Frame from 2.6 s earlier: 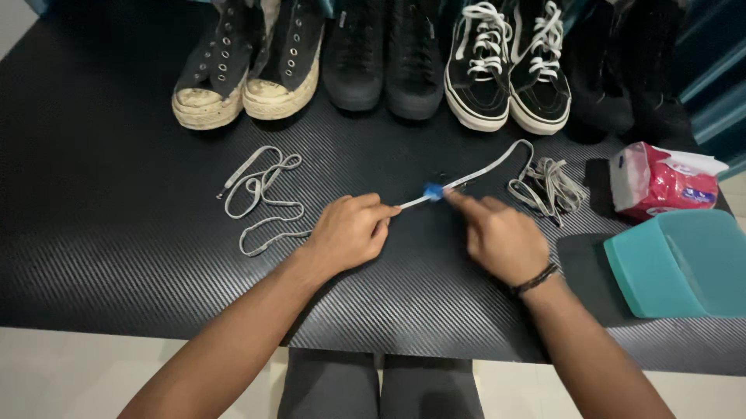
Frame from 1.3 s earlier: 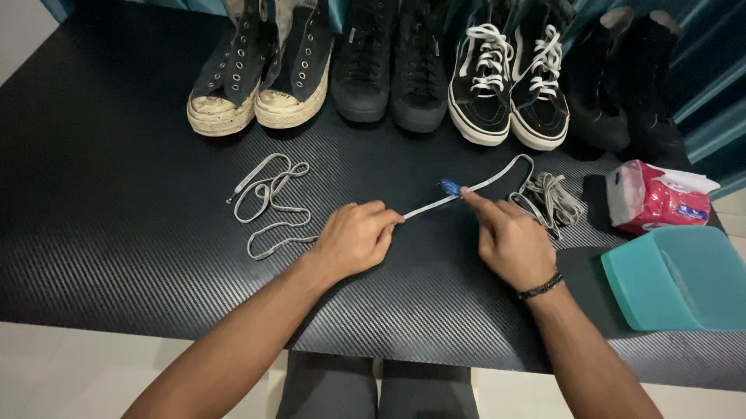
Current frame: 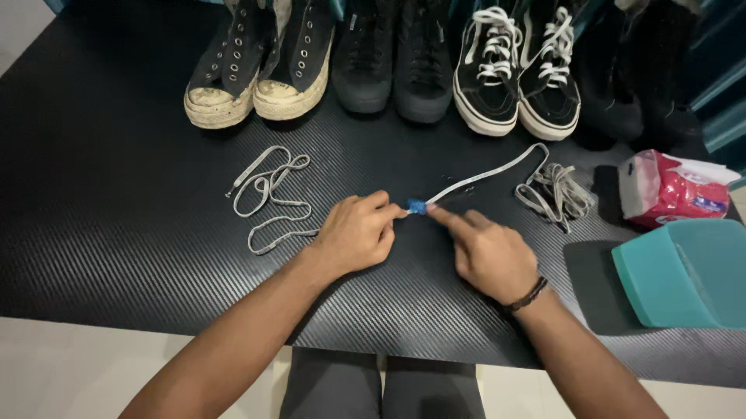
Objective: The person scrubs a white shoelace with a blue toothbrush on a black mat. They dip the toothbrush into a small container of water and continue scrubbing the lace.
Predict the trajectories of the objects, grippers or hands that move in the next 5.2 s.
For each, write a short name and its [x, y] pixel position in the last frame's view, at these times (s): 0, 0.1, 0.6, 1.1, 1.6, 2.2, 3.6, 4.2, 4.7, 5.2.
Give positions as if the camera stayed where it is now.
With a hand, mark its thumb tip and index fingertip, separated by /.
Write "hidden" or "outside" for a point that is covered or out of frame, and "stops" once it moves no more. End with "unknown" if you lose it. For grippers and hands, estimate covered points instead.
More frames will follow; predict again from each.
blue toothbrush: [431, 211] [456, 198] [462, 193] [466, 193] [478, 190] [498, 182] [461, 197] [467, 194] stops
right hand: [459, 242]/[430, 211] [479, 229]/[454, 199] [486, 226]/[462, 195] [489, 222]/[463, 193] [494, 221]/[472, 189] [514, 218]/[496, 181] [484, 232]/[460, 200] [491, 226]/[464, 194] stops

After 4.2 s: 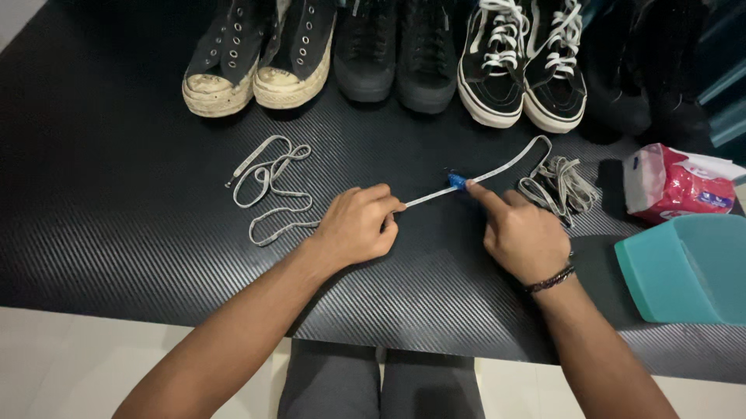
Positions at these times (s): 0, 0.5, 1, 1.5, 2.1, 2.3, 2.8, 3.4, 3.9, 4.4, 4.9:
blue toothbrush: [471, 187] [470, 188] [470, 188] [470, 187] [460, 190] [448, 201] [457, 197] [465, 177] [456, 188] [448, 192] [455, 187]
right hand: [495, 221]/[467, 188] [491, 218]/[468, 190] [493, 223]/[470, 190] [492, 221]/[469, 191] [483, 219]/[456, 193] [478, 227]/[449, 203] [484, 223]/[457, 199] [485, 212]/[466, 181] [479, 222]/[455, 190] [475, 224]/[447, 194] [480, 223]/[454, 191]

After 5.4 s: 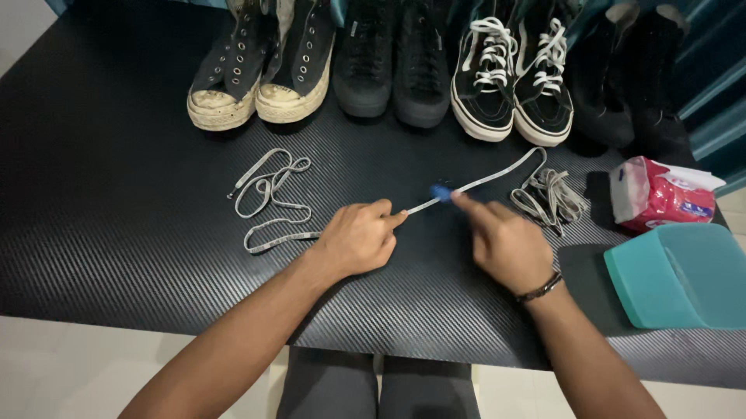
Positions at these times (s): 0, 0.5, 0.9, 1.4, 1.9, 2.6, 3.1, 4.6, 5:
blue toothbrush: [456, 198] [447, 204] [468, 195] [474, 192] [467, 194] [439, 210] [437, 213] [531, 195] [697, 245]
long white shoelace: [408, 212] [408, 213] [408, 213] [408, 212] [407, 212] [407, 212] [407, 212] [415, 212] [381, 220]
left hand: [389, 233]/[406, 216] [388, 235]/[406, 216] [387, 232]/[406, 216] [388, 233]/[405, 215] [388, 235]/[405, 214] [388, 234]/[404, 214] [390, 232]/[405, 214] [431, 243]/[437, 229] [613, 271]/[632, 256]
right hand: [479, 230]/[456, 200] [473, 235]/[448, 206] [491, 229]/[468, 197] [496, 222]/[472, 196] [489, 227]/[465, 199] [463, 239]/[437, 212] [467, 241]/[439, 217] [541, 230]/[535, 193] outside/[699, 245]

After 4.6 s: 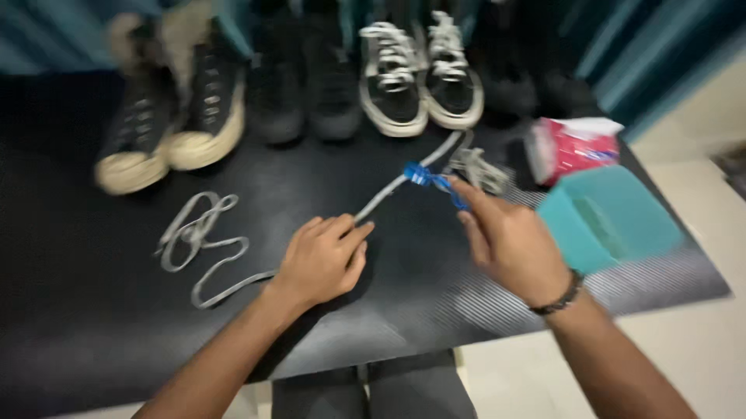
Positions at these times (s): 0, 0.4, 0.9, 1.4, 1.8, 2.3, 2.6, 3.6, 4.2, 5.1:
blue toothbrush: [443, 185] [604, 202] [587, 223] [594, 219] [597, 222] [606, 222] [602, 216] [594, 189] [382, 209] [380, 189]
long white shoelace: [358, 218] [326, 232] [326, 232] [326, 232] [326, 232] [326, 232] [326, 232] [326, 232] [358, 213] [343, 221]
left hand: [364, 246]/[370, 231] [532, 241]/[546, 224] [572, 228]/[577, 222] [566, 226]/[567, 225] [569, 222]/[572, 219] [574, 221]/[577, 217] [575, 221]/[578, 217] [493, 233]/[506, 216] [345, 232]/[354, 225] [318, 233]/[335, 229]
right hand: [458, 216]/[447, 183] [660, 235]/[608, 202] [620, 244]/[618, 247] [633, 242]/[631, 248] [620, 248]/[624, 251] [638, 239]/[624, 228] [635, 247]/[615, 222] [616, 226]/[612, 190] [400, 236]/[388, 205] [408, 220]/[381, 186]

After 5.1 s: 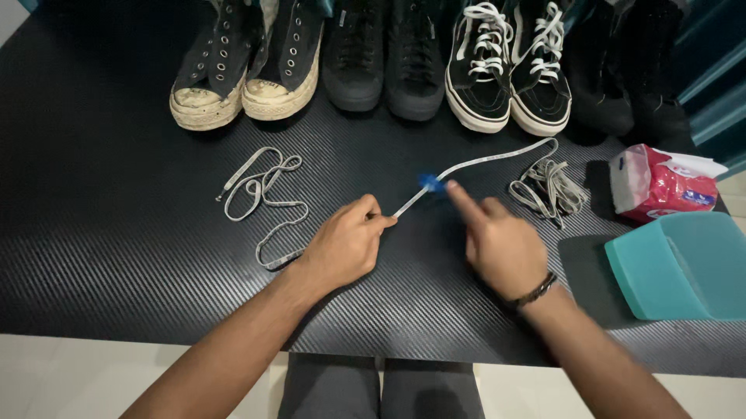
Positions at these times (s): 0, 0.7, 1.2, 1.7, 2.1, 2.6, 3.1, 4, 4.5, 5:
blue toothbrush: [448, 191] [456, 194] [464, 191] [468, 188] [470, 189] [481, 186] [488, 183] [483, 185] [485, 190] [495, 186]
right hand: [473, 229]/[449, 187] [481, 228]/[457, 192] [492, 231]/[465, 192] [492, 226]/[467, 191] [495, 228]/[470, 192] [503, 224]/[479, 187] [506, 224]/[488, 182] [504, 224]/[485, 188] [508, 231]/[482, 189] [513, 228]/[496, 183]

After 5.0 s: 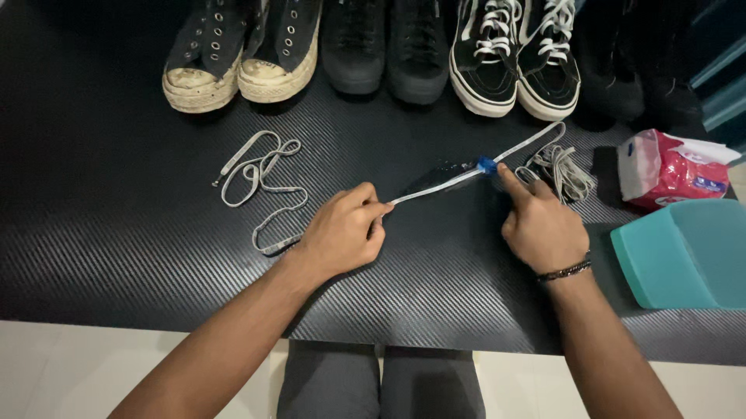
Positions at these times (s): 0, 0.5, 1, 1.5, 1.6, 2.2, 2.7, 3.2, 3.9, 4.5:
blue toothbrush: [499, 172] [476, 176] [464, 179] [451, 187] [430, 202] [459, 187] [465, 183] [485, 176] [436, 200] [467, 183]
right hand: [517, 216]/[500, 169] [497, 214]/[475, 175] [488, 225]/[466, 178] [478, 230]/[451, 186] [460, 242]/[429, 203] [487, 228]/[460, 189] [490, 224]/[465, 182] [506, 217]/[484, 176] [469, 238]/[437, 202] [493, 225]/[470, 186]

